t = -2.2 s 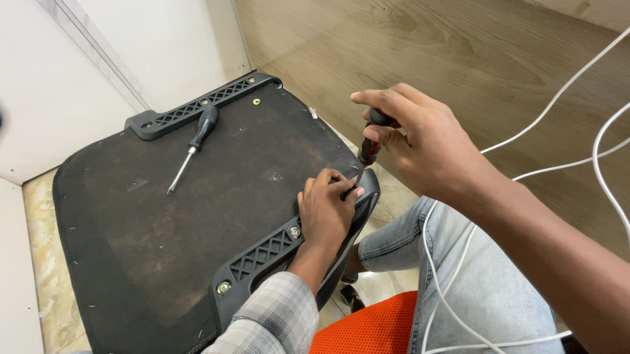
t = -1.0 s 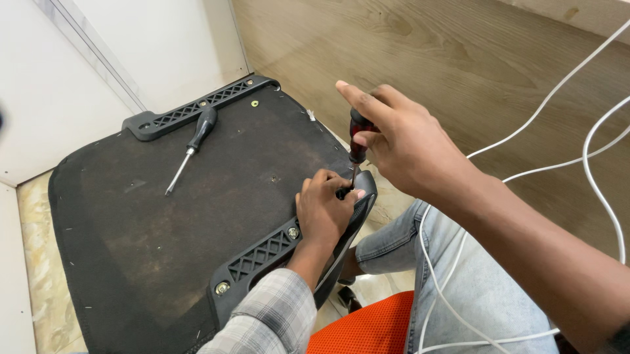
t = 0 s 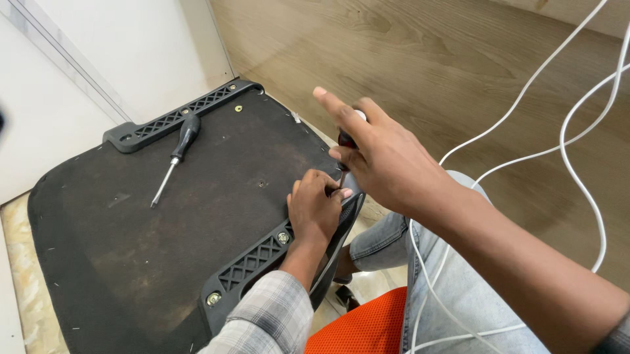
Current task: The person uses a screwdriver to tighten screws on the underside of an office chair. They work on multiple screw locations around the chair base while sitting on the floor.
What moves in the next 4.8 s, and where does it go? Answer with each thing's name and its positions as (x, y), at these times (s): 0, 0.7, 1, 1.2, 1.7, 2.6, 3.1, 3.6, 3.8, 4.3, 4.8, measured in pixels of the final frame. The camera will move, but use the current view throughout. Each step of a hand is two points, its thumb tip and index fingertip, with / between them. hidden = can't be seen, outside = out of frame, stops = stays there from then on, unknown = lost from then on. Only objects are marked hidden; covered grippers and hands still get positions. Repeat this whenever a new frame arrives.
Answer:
right hand: (338, 155)/(322, 84) (336, 147)/(326, 74) (340, 151)/(328, 86) (337, 153)/(316, 96) (336, 156)/(323, 87) (341, 157)/(329, 103) (339, 149)/(330, 88) (323, 155)/(327, 85) (328, 160)/(317, 96) (326, 151)/(322, 85) (336, 160)/(318, 102)

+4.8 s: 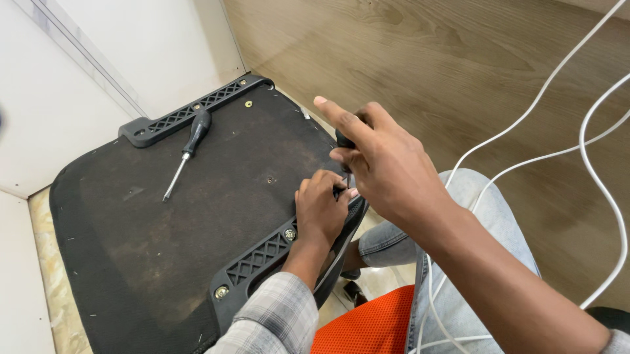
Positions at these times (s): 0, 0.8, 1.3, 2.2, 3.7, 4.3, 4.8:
left hand: (352, 195)/(343, 187) (352, 195)/(344, 182) (359, 194)/(346, 185) (349, 190)/(342, 186) (345, 193)/(341, 185) (346, 195)/(338, 183) (359, 185)/(344, 165)
right hand: (343, 157)/(325, 99) (334, 153)/(323, 82) (348, 151)/(355, 87) (340, 155)/(328, 101) (340, 163)/(324, 105) (340, 167)/(319, 114) (338, 154)/(331, 92)

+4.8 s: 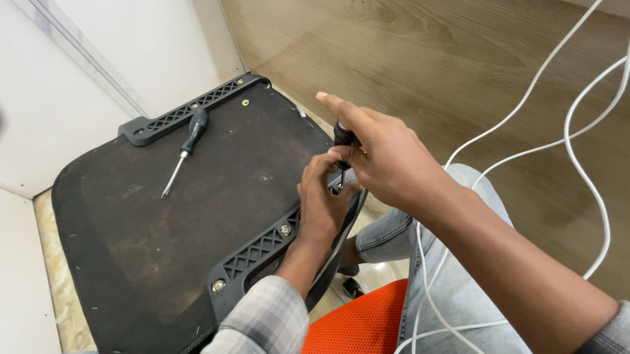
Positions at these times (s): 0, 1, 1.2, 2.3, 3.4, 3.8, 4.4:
red and black screwdriver: (344, 148) (341, 143) (337, 130) (353, 142) (341, 149) (343, 151) (325, 157)
left hand: (358, 183)/(343, 164) (365, 144)/(336, 117) (353, 138)/(326, 94) (363, 152)/(353, 132) (351, 187)/(345, 181) (349, 190)/(345, 183) (352, 198)/(347, 188)
right hand: (337, 152)/(329, 92) (384, 158)/(380, 115) (402, 185)/(404, 156) (352, 137)/(336, 95) (334, 151)/(317, 101) (328, 145)/(320, 89) (323, 166)/(306, 123)

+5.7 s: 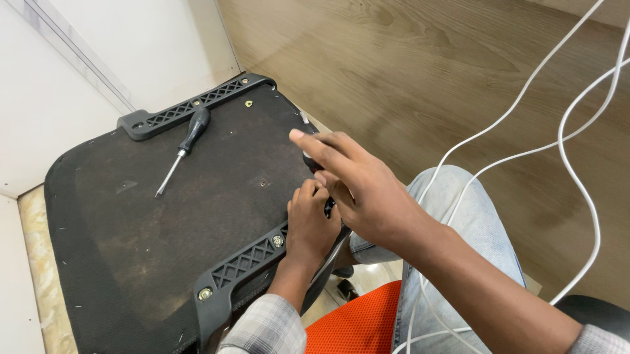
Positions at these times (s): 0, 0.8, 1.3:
red and black screwdriver: (317, 171) (321, 166) (333, 160)
right hand: (322, 180)/(294, 133) (326, 171)/(296, 128) (327, 168)/(309, 121)

